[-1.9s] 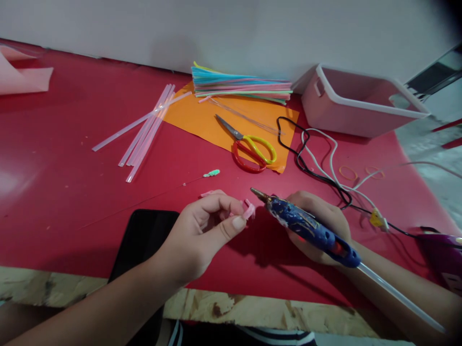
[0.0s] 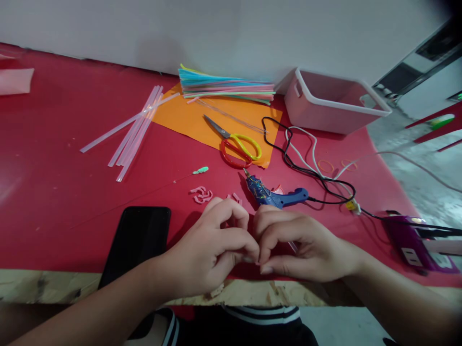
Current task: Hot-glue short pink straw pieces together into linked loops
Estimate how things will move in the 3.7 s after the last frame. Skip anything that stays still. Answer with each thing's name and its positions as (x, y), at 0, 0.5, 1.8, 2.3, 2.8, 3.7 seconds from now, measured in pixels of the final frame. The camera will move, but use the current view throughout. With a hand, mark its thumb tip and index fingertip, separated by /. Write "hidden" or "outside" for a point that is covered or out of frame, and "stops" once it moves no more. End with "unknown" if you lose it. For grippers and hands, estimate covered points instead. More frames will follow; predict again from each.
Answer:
left hand: (237, 243)/(255, 263) (243, 253)/(257, 272) (197, 187)/(199, 189) (187, 179)/(197, 175) (216, 202)/(217, 209) (223, 207)/(228, 216)
right hand: (261, 276)/(261, 270) (270, 272)/(263, 280) (292, 171)/(283, 167) (282, 176)/(291, 187) (280, 184)/(278, 187) (286, 201)/(271, 189)

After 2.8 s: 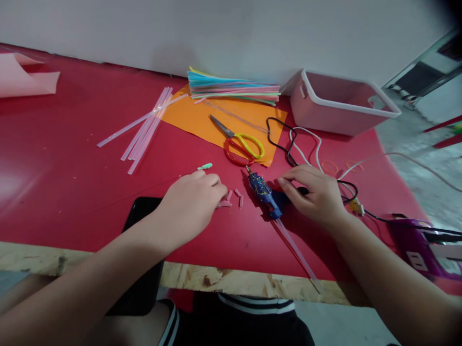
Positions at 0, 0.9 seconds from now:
left hand: (218, 196)/(219, 204) (224, 201)/(229, 210)
right hand: (280, 182)/(279, 185) (286, 199)/(272, 186)

